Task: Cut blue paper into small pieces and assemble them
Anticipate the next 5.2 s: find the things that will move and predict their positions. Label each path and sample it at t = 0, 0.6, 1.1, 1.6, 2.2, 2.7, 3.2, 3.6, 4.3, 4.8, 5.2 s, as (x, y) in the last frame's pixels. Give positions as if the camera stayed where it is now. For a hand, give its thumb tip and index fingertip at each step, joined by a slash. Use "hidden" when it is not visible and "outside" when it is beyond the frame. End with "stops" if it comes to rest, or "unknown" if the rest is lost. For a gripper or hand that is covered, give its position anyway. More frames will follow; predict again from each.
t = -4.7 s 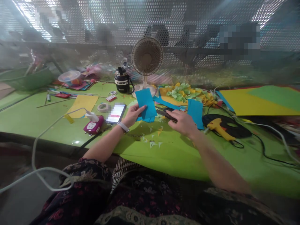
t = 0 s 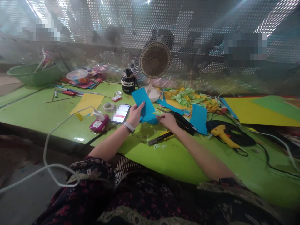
blue paper piece: (143, 104) (156, 116) (160, 118) (160, 118) (161, 118) (162, 120) (163, 122) (160, 116) (165, 112) (162, 115) (161, 114)
left hand: (146, 101)/(145, 103) (156, 111)/(154, 112) (161, 119)/(161, 117) (161, 117)/(161, 118) stops
right hand: (155, 116)/(158, 120) (162, 123)/(160, 124) (164, 120)/(167, 124) (164, 120)/(167, 124) (164, 120)/(167, 124) (168, 116)/(169, 117) (170, 115)/(172, 118) (160, 122)/(166, 127) (168, 117)/(172, 123) (162, 123)/(164, 125) (164, 124)/(165, 127)

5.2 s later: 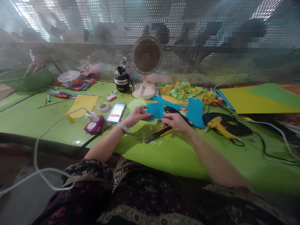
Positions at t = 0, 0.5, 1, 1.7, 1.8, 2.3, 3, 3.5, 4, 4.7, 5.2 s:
blue paper piece: (156, 111) (150, 106) (144, 113) (142, 109) (142, 110) (148, 113) (148, 111) stops
yellow and black utility knife: (159, 133) (158, 134) (161, 123) (161, 116) (161, 117) (162, 119) (162, 118) (162, 118) (161, 119) (160, 119) (159, 121)
left hand: (153, 115)/(150, 109) (148, 110)/(145, 109) (144, 103)/(142, 105) (139, 100)/(137, 102) (140, 101)/(138, 102) (148, 110)/(148, 108) (150, 107)/(150, 110) (149, 107)/(150, 110) (149, 107)/(151, 110) stops
right hand: (159, 120)/(160, 123) (159, 137)/(157, 131) (160, 126)/(159, 123) (162, 119)/(158, 114) (161, 120)/(157, 114) (161, 120)/(157, 116) (162, 120)/(157, 115) (162, 120)/(157, 116) (161, 120)/(157, 116) (160, 121)/(156, 117) (160, 122)/(155, 118)

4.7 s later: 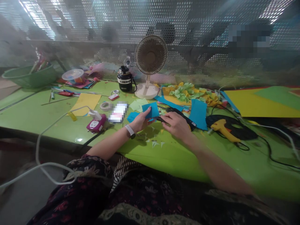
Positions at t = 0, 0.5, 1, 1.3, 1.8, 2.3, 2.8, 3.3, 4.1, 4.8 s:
blue paper piece: (150, 111) (151, 111) (152, 112) (148, 110) (151, 118) (144, 114) (154, 115) stops
yellow and black utility knife: (162, 120) (162, 121) (161, 122) (160, 130) (163, 134) stops
blue paper piece: (199, 113) (199, 113) (199, 113) (199, 113) (199, 113) (199, 113) (199, 113) (201, 110) (212, 107) (161, 116)
left hand: (152, 107)/(155, 110) (152, 107)/(155, 111) (152, 108)/(156, 112) (149, 106)/(150, 108) (159, 118)/(152, 121) (142, 99)/(140, 104) (146, 104)/(143, 108) (149, 106)/(145, 110) (152, 107)/(149, 112) (159, 116)/(158, 117)
right hand: (163, 121)/(158, 118) (162, 122)/(158, 119) (162, 124)/(157, 120) (161, 131)/(155, 129) (159, 114)/(163, 117) (154, 112)/(159, 117) (199, 118)/(198, 112) (201, 122)/(199, 124) (215, 107)/(215, 111) (163, 128)/(163, 129)

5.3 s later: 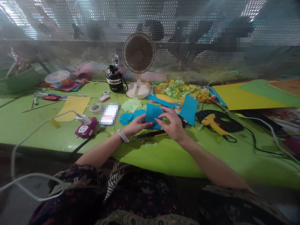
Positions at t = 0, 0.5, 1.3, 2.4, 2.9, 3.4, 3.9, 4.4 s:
left hand: (155, 124)/(155, 118) (155, 123)/(155, 117) (153, 120)/(150, 117) (154, 121)/(150, 121) (156, 130)/(156, 125) (156, 129)/(154, 125) (155, 124)/(152, 121) (154, 126)/(152, 122)
right hand: (157, 119)/(159, 118) (161, 116)/(163, 121) (158, 119)/(164, 124) (158, 118)/(165, 124) (158, 118)/(165, 124) (158, 119)/(165, 124) (153, 124)/(159, 127) (154, 123)/(158, 128)

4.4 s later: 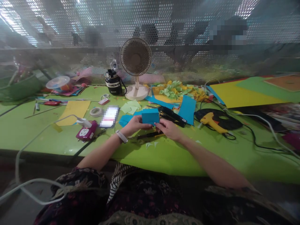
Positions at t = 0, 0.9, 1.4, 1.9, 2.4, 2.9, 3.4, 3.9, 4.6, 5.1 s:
yellow and black utility knife: (151, 134) (151, 134) (151, 134) (151, 134) (151, 134) (151, 134) (151, 134) (158, 131) (166, 112) (166, 114)
blue paper piece: (150, 117) (148, 117) (149, 118) (153, 116) (152, 115) (151, 116) (149, 118) (142, 108) stops
left hand: (153, 126)/(151, 122) (150, 121)/(150, 115) (152, 122)/(151, 118) (154, 127)/(152, 120) (152, 130)/(152, 125) (151, 129)/(150, 124) (148, 119)/(148, 117) (140, 110)/(140, 108) stops
right hand: (153, 124)/(157, 128) (153, 129)/(159, 133) (153, 125)/(162, 129) (155, 122)/(159, 126) (154, 123)/(160, 126) (156, 128)/(160, 130) (156, 131)/(160, 131) (164, 133)/(161, 129) (173, 118)/(171, 113) (172, 120)/(168, 115)

